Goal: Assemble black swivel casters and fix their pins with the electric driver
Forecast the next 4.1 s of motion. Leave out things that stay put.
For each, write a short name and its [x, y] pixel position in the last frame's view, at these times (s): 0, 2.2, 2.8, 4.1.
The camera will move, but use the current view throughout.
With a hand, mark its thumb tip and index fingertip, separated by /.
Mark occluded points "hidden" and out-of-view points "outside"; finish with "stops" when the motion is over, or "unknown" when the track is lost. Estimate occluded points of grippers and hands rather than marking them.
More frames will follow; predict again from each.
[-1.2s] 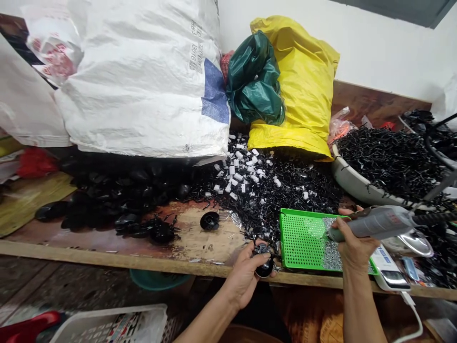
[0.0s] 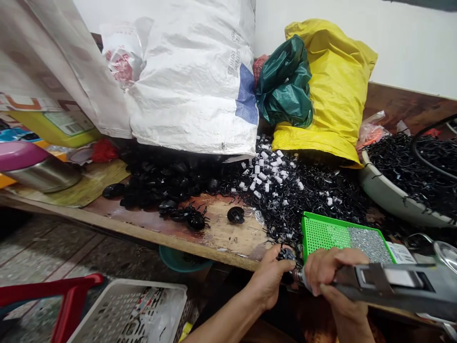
gray electric screwdriver: [391, 285] [338, 194] [337, 191] [339, 184]
assembled black caster: [287, 259] [138, 185] hidden hidden
left hand: [297, 267]/[294, 253] [150, 180]/[131, 179] [183, 171]/[170, 170] [153, 186]/[145, 177]
right hand: [323, 289]/[343, 265] [313, 200]/[322, 189] [315, 197]/[323, 190] [293, 250]/[307, 232]

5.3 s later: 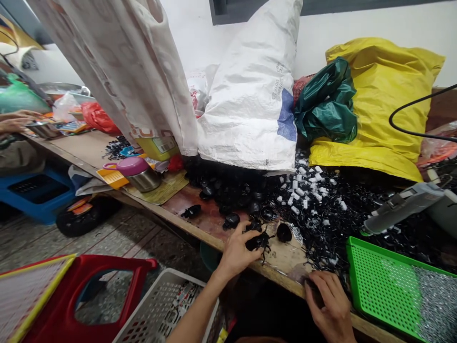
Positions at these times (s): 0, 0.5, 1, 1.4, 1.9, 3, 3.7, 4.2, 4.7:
bunch of black pronged casters: [257, 242] [199, 217] [185, 204] [176, 196] stops
small white plastic insert: hidden hidden hidden hidden hidden [298, 253] [297, 278] [285, 274] [279, 257]
left hand: [259, 249]/[262, 235] [193, 215]/[197, 204] unknown
right hand: [310, 286]/[307, 278] [309, 285]/[306, 278] [307, 285]/[304, 278] [306, 281]/[302, 274] [287, 233]/[283, 224] [305, 261]/[302, 257] [302, 285]/[299, 269] [296, 270]/[293, 267] [297, 249]/[293, 249]

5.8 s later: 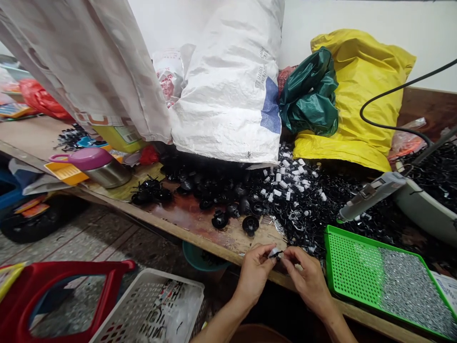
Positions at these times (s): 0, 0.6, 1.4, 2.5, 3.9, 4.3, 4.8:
round black caster body: [250, 225] [250, 225] [250, 225] [250, 225] [266, 258] [271, 275] [278, 276]
small white plastic insert: [273, 253] [273, 258] [276, 260] [279, 265] [275, 260] [277, 266] hidden
left hand: [278, 261]/[280, 247] [279, 264]/[279, 254] [283, 271]/[283, 260] [285, 274]/[288, 263] [269, 253]/[276, 246] [275, 269]/[280, 255] [284, 286]/[288, 272]
right hand: [286, 259]/[283, 261] [285, 265]/[279, 266] [285, 264]/[283, 264] [286, 266]/[282, 268] [279, 266]/[282, 257] [280, 272]/[280, 268] [284, 284]/[281, 275]

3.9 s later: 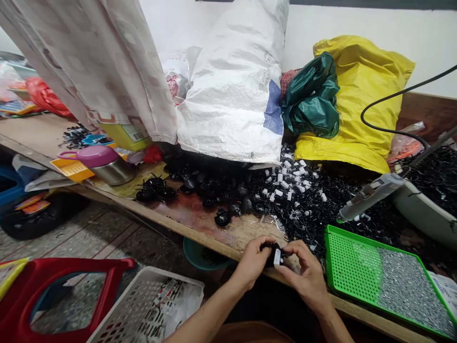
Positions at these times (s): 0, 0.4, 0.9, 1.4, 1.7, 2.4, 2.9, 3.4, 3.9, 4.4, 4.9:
round black caster body: [270, 253] [275, 268] [280, 270] [271, 253] [268, 250] [277, 251] [278, 258] [281, 262] [279, 261] [265, 250] [264, 252]
left hand: [271, 251]/[278, 244] [277, 265]/[282, 252] [286, 282]/[290, 269] [276, 251]/[273, 241] [272, 247]/[269, 234] [280, 248]/[277, 238] [283, 257]/[282, 244] [286, 266]/[286, 251] [287, 267]/[283, 252] [270, 250]/[270, 241] [267, 251]/[271, 244]
right hand: [281, 263]/[284, 254] [282, 269]/[282, 265] [286, 280]/[283, 272] [290, 227]/[287, 224] [298, 227]/[295, 225] [299, 231]/[299, 228] [286, 254]/[281, 245] [285, 269]/[282, 257] [283, 272]/[278, 257] [283, 222]/[278, 220] [289, 202]/[288, 204]

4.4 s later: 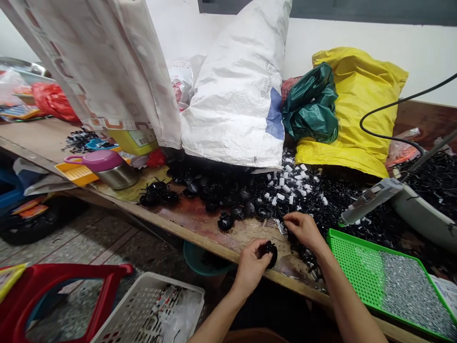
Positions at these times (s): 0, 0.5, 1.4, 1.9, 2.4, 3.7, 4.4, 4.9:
round black caster body: [268, 253] [268, 256] [269, 256] [282, 267] [282, 264] [290, 278] [273, 256] [272, 256]
left hand: [273, 254]/[273, 245] [270, 255]/[274, 248] [272, 255]/[274, 246] [277, 275]/[291, 262] [283, 263]/[281, 252] [294, 291]/[297, 280] [276, 254]/[276, 249] [276, 255]/[276, 252]
right hand: [286, 226]/[280, 224] [291, 205]/[290, 208] [298, 200]/[297, 204] [285, 255]/[280, 258] [286, 248]/[282, 247] [297, 276]/[302, 280] [312, 224]/[311, 215] [315, 212]/[310, 210]

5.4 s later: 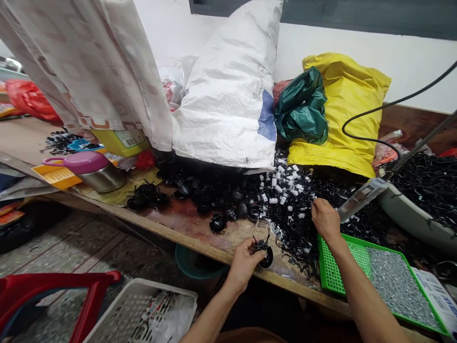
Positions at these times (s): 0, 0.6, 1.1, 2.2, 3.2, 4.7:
round black caster body: [264, 253] [272, 245] [270, 252] [267, 261] [258, 249] [269, 254]
left hand: [268, 250]/[266, 245] [273, 243]/[268, 235] [270, 249]/[266, 241] [269, 260]/[269, 250] [262, 246]/[260, 239] [274, 257]/[276, 244]
right hand: [313, 205]/[309, 208] [304, 222]/[301, 221] [288, 253]/[277, 249] [285, 269]/[271, 263] [306, 224]/[311, 214] [272, 263]/[272, 243]

